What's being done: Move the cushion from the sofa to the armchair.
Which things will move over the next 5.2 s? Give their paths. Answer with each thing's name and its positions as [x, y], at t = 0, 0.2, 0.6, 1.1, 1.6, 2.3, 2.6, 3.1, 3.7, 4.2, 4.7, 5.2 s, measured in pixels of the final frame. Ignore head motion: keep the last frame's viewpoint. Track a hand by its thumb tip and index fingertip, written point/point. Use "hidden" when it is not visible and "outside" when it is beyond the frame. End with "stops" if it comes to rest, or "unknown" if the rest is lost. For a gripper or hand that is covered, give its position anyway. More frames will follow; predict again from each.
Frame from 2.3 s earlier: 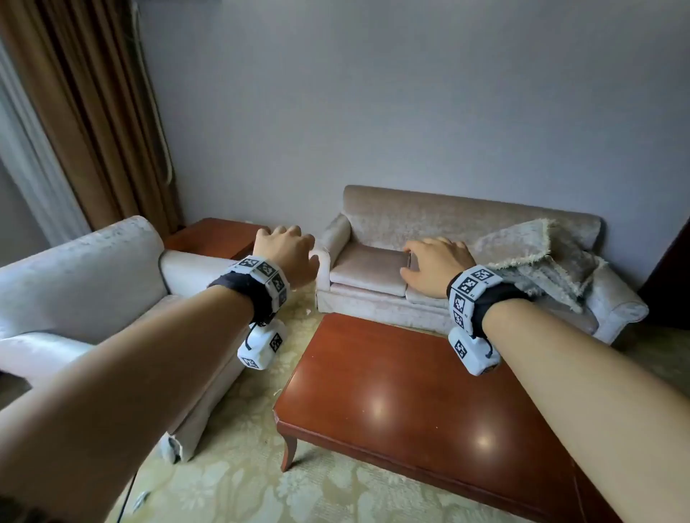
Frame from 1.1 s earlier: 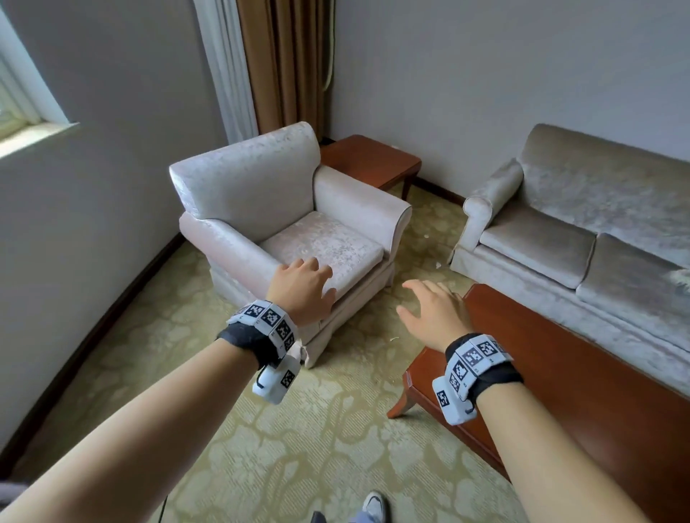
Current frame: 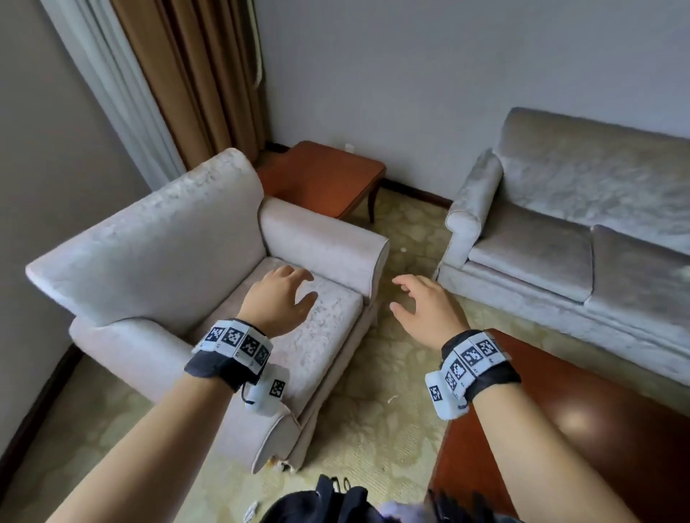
left hand: [315, 293]/[311, 281] [369, 257]/[367, 246] [403, 202]/[402, 194] [445, 169]/[444, 165] [539, 157]/[544, 155] [653, 166]/[658, 164] outside outside outside outside outside outside
right hand: [393, 305]/[394, 285] [427, 273]/[429, 256] [459, 219]/[461, 208] [496, 188]/[499, 180] [588, 184]/[598, 180] outside outside outside outside outside outside outside

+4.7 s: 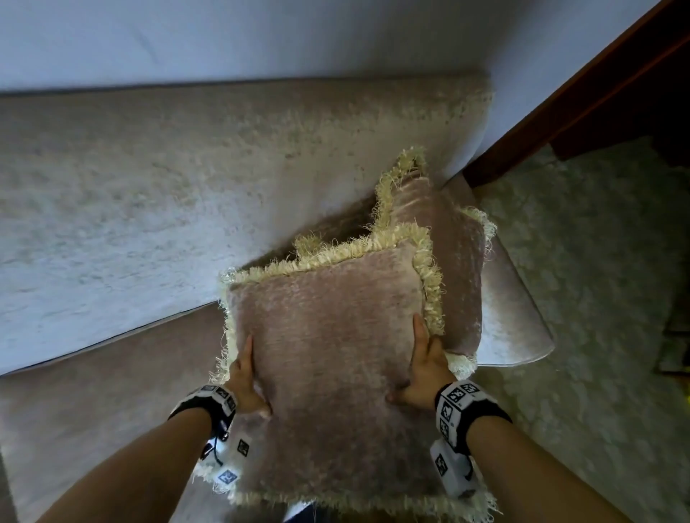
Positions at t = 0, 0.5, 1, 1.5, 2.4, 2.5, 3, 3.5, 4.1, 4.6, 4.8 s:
fringed beige velvet cushion: [336, 372] [334, 374] [225, 378] outside hidden hidden hidden hidden hidden hidden hidden
left hand: [276, 416]/[246, 330] [275, 439]/[233, 354] outside/[3, 463] unknown
right hand: [387, 396]/[420, 314] [407, 399]/[415, 328] [331, 388]/[332, 307] outside unknown

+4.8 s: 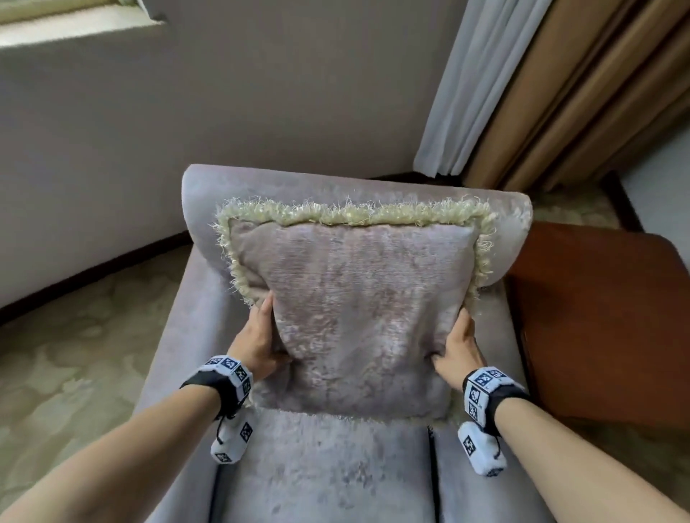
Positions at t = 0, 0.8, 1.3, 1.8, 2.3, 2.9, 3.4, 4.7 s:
fringed beige velvet cushion: [356, 313] [343, 293] [343, 291] [332, 300] [329, 298] [334, 302] [349, 301] [374, 366]
left hand: [298, 359]/[273, 288] [287, 341]/[274, 313] [282, 320]/[270, 301] [269, 333]/[251, 305] [260, 331]/[252, 302] [280, 337]/[268, 299] [288, 335]/[273, 297] [543, 387]/[560, 350]
right hand: [432, 351]/[465, 306] [403, 343]/[428, 312] [389, 320]/[432, 299] [390, 326]/[428, 309] [388, 324]/[411, 308] [393, 314]/[413, 299] [412, 320]/[432, 307] [661, 497]/[658, 452]

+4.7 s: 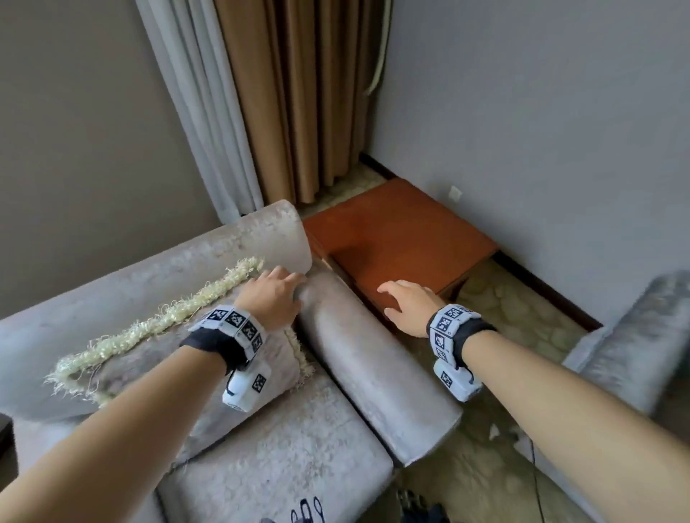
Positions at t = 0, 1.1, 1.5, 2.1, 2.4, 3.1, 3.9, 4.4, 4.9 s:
left hand: [302, 299]/[304, 274] outside outside outside outside unknown
right hand: [387, 309]/[380, 290] outside outside unknown

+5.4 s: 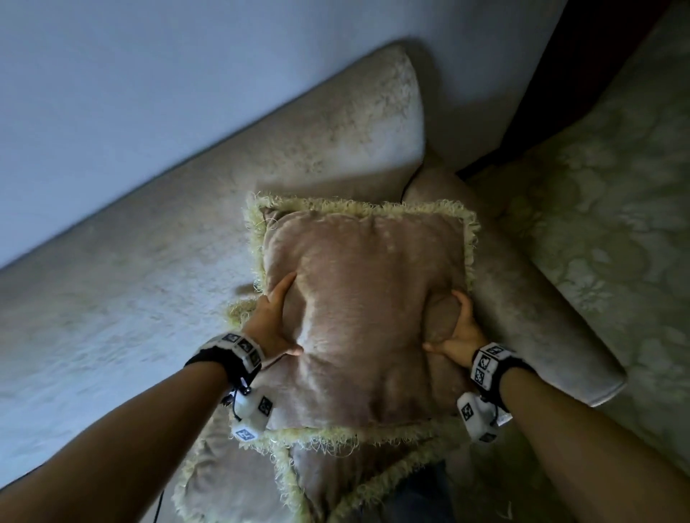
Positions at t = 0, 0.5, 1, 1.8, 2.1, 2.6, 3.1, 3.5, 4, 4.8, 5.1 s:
fringed beige velvet cushion: [364, 321] [175, 342] [60, 481] outside outside outside outside outside outside outside outside
left hand: [307, 355]/[293, 268] [73, 419]/outside outside outside outside outside outside outside outside outside outside
right hand: [424, 347]/[457, 292] [209, 360]/[277, 257] [39, 489]/[86, 371] outside outside outside outside outside outside outside outside

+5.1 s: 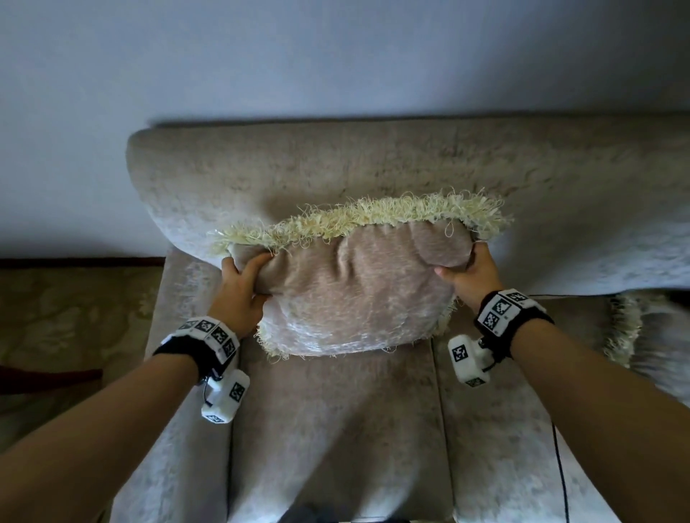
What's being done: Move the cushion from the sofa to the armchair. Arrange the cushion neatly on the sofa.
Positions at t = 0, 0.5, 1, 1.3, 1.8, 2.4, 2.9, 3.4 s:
left hand: [269, 297]/[267, 256] [254, 279]/[269, 253] [241, 282]/[250, 249] [247, 283]/[249, 240] [372, 255]/[356, 245] outside outside outside
right hand: [432, 269]/[454, 250] [442, 281]/[447, 274] [433, 282]/[446, 266] [427, 282]/[453, 273] [533, 325]/[561, 305] outside outside outside

